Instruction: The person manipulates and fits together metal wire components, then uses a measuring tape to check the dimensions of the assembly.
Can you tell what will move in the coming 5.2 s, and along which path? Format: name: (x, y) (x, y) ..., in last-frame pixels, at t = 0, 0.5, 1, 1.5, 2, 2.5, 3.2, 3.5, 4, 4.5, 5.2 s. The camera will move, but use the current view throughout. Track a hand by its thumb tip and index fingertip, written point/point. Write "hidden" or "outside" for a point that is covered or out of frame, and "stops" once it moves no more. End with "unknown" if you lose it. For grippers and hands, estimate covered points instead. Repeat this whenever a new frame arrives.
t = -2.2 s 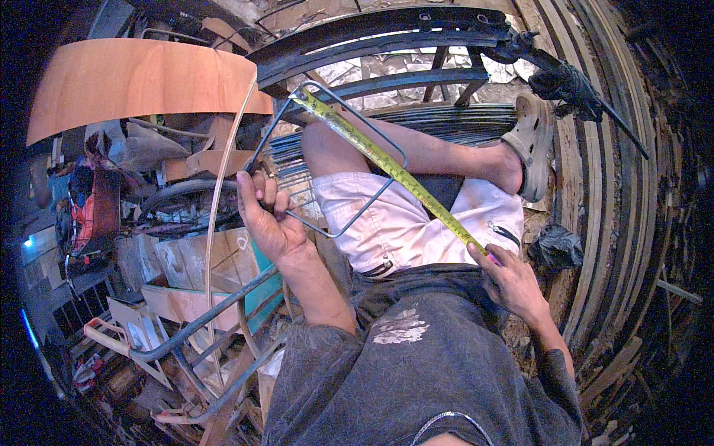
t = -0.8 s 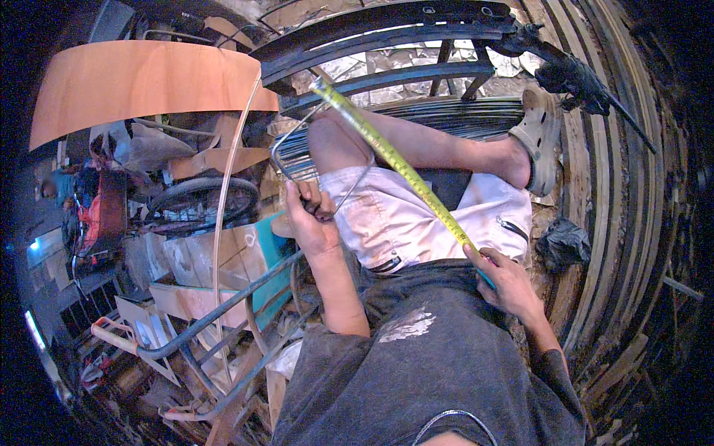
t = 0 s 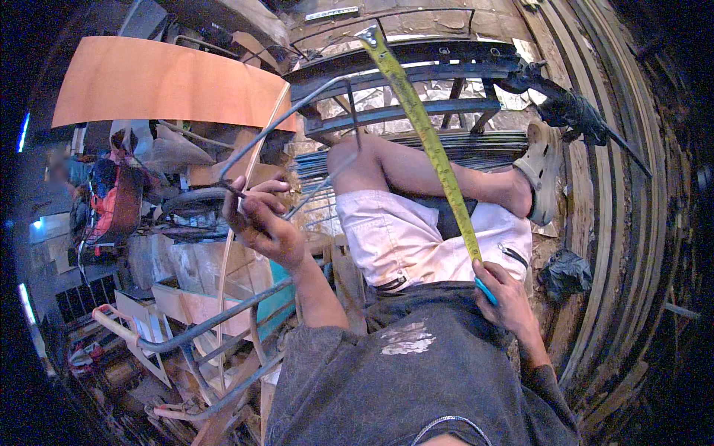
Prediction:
square bent wire loop: (292, 151) (291, 125) (313, 206) (387, 230) (371, 240) (317, 195) (318, 168) stops
turquoise tape measure with yellow blade: (486, 288) (462, 272) (449, 236) (480, 242) (478, 254) (462, 296) (467, 303) (469, 306) (471, 305) stops
left hand: (248, 196)/(243, 175) (254, 174)/(259, 162) (333, 248)/(334, 245) (419, 260)/(392, 223) (406, 269)/(349, 203) (259, 244)/(293, 157) (256, 215)/(294, 127) (254, 216)/(293, 126) (253, 217)/(289, 128) (256, 221)/(292, 129) (258, 219)/(292, 133)
right hand: (481, 297)/(473, 262) (458, 279)/(449, 248) (441, 241)/(446, 199) (466, 241)/(481, 198) (469, 253)/(479, 214) (456, 305)/(441, 270) (462, 313)/(447, 274) (463, 316)/(448, 275) (463, 316)/(448, 276) (472, 317)/(455, 276) (470, 317)/(455, 276)

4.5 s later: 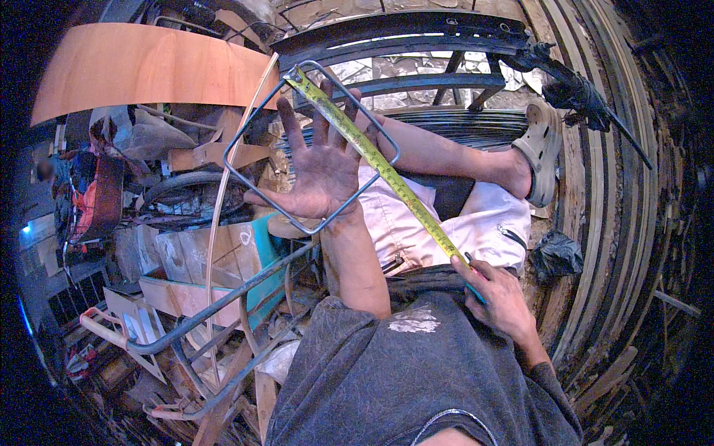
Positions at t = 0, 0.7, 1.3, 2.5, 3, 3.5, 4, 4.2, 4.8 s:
square bent wire loop: (311, 146) (312, 147) (312, 147) (343, 153) (433, 153) (512, 80) (576, 66) (576, 69) (560, 69)
turquoise tape measure with yellow blade: (474, 288) (473, 289) hidden (482, 275) (460, 191) stops
left hand: (243, 204)/(283, 99) (244, 201)/(284, 103) (247, 198)/(285, 102) (272, 188)/(321, 106) (363, 164)/(382, 131) (439, 84)/(439, 68) (509, 55)/(509, 46) (511, 63)/(511, 53) (496, 72)/(497, 63)

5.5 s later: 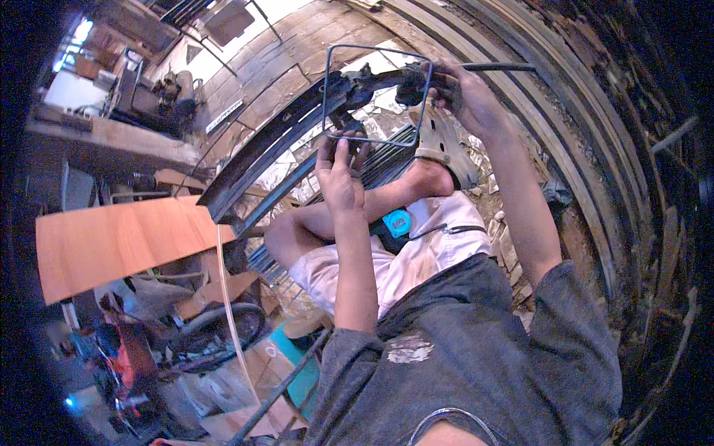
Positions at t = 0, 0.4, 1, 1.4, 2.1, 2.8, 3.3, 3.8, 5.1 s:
square bent wire loop: (376, 96) (414, 134) (504, 206) hidden hidden hidden hidden hidden hidden
thin steel rod: hidden hidden hidden hidden hidden hidden hidden (460, 159) (437, 53)
rag-wrapped metal bender lever: (418, 83) (418, 83) (418, 83) (418, 83) (418, 83) (418, 83) (418, 83) (418, 83) (324, 41)
left hand: (342, 143)/(337, 135) (365, 166)/(363, 156) (318, 208)/(322, 197) (488, 334)/(523, 293) outside outside outside/(312, 435) (446, 171)/(444, 145) (459, 23)/(455, 13)
right hand: (445, 61)/(425, 70) (454, 114)/(450, 119) (520, 219)/(517, 217) (498, 205)/(497, 207) (454, 174)/(453, 163) (383, 158)/(371, 151) (414, 133)/(411, 124) (522, 136)/(531, 137) (312, 27)/(308, 23)

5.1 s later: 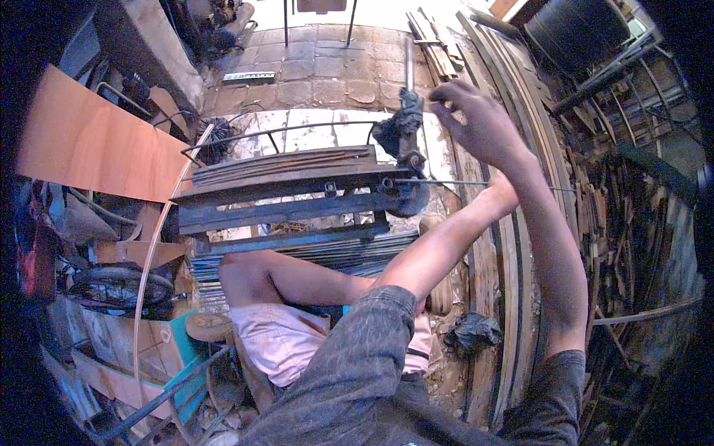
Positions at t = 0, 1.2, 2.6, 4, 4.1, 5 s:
rag-wrapped metal bender lever: (404, 120) (422, 132) (420, 131) (425, 134) stops
left hand: (520, 174)/(523, 160) (520, 173)/(521, 171) (520, 185)/(517, 188) (522, 180)/(523, 172) stops
right hand: (407, 99)/(405, 88) (420, 92)/(436, 106) (419, 88)/(430, 103) (421, 91)/(447, 105) (419, 91)/(446, 105) (426, 92)/(450, 101)

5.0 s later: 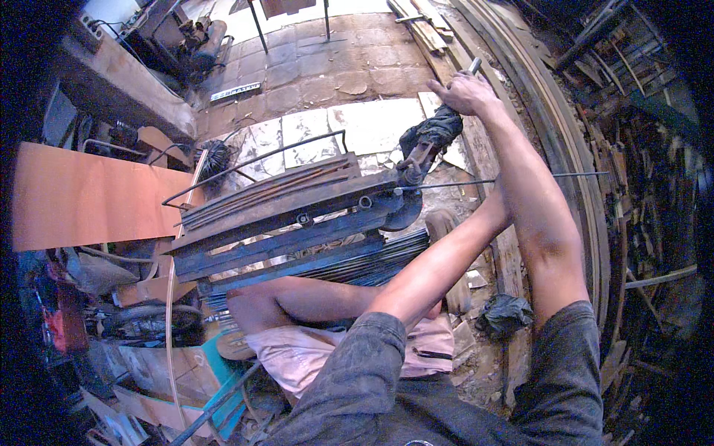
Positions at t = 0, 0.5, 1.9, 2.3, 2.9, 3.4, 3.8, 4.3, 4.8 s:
thin steel rod: (493, 181) (474, 218) (375, 412) (343, 439) (372, 402) outside (480, 291) (463, 208) (440, 170)
rag-wrapped metal bender lever: (436, 130) (466, 163) (469, 242) (466, 234) (469, 223) (469, 223) (469, 223) (469, 223) (444, 162)
left hand: (540, 173)/(541, 159) (519, 264)/(520, 253) outside outside outside outside (440, 430)/(453, 420) (291, 347)/(285, 339) (298, 219)/(291, 203)
right hand: (428, 82)/(457, 87) (479, 127)/(502, 142) (496, 267)/(513, 262) (494, 258)/(515, 252) (449, 335)/(473, 311) (511, 409)/(491, 366) (473, 303)/(481, 290) (497, 219)/(501, 216) (460, 162)/(468, 159)

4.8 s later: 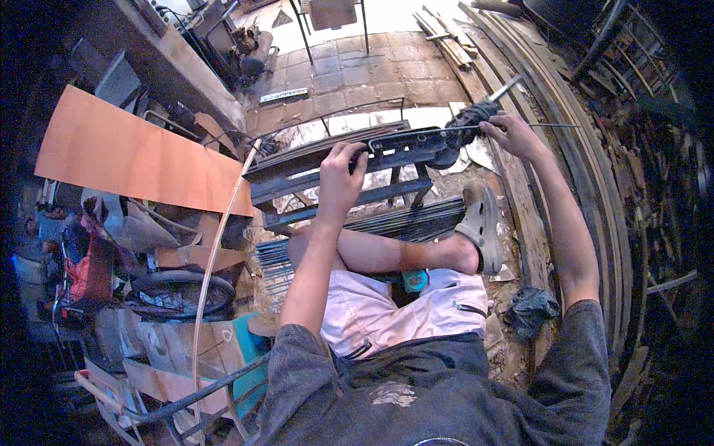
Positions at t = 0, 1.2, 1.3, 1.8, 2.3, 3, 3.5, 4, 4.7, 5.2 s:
thin steel rod: (469, 127) (461, 132) (461, 134) (462, 134) (459, 134) (455, 135) (460, 135) (459, 140) (476, 153) (479, 159)
rag-wrapped metal bender lever: (471, 120) (442, 99) (442, 99) (442, 99) (447, 98) (447, 100) (452, 102) (461, 111) (477, 130) (488, 135)
left hand: (367, 156)/(362, 145) (375, 164)/(365, 159) (376, 163)/(366, 158) (375, 163)/(366, 160) (375, 166)/(367, 162) (373, 171)/(365, 169) (374, 170)/(364, 168) (371, 169)/(362, 167) (558, 270)/(563, 231) (573, 236)/(573, 207)
right hand: (483, 127)/(489, 129) (461, 140)/(462, 133) (462, 140)/(462, 133) (467, 136)/(466, 130) (478, 86)/(456, 72) (464, 85)/(464, 83) (471, 89)/(469, 89) (482, 96)/(481, 94) (509, 118)/(506, 113) (510, 119)/(511, 116)

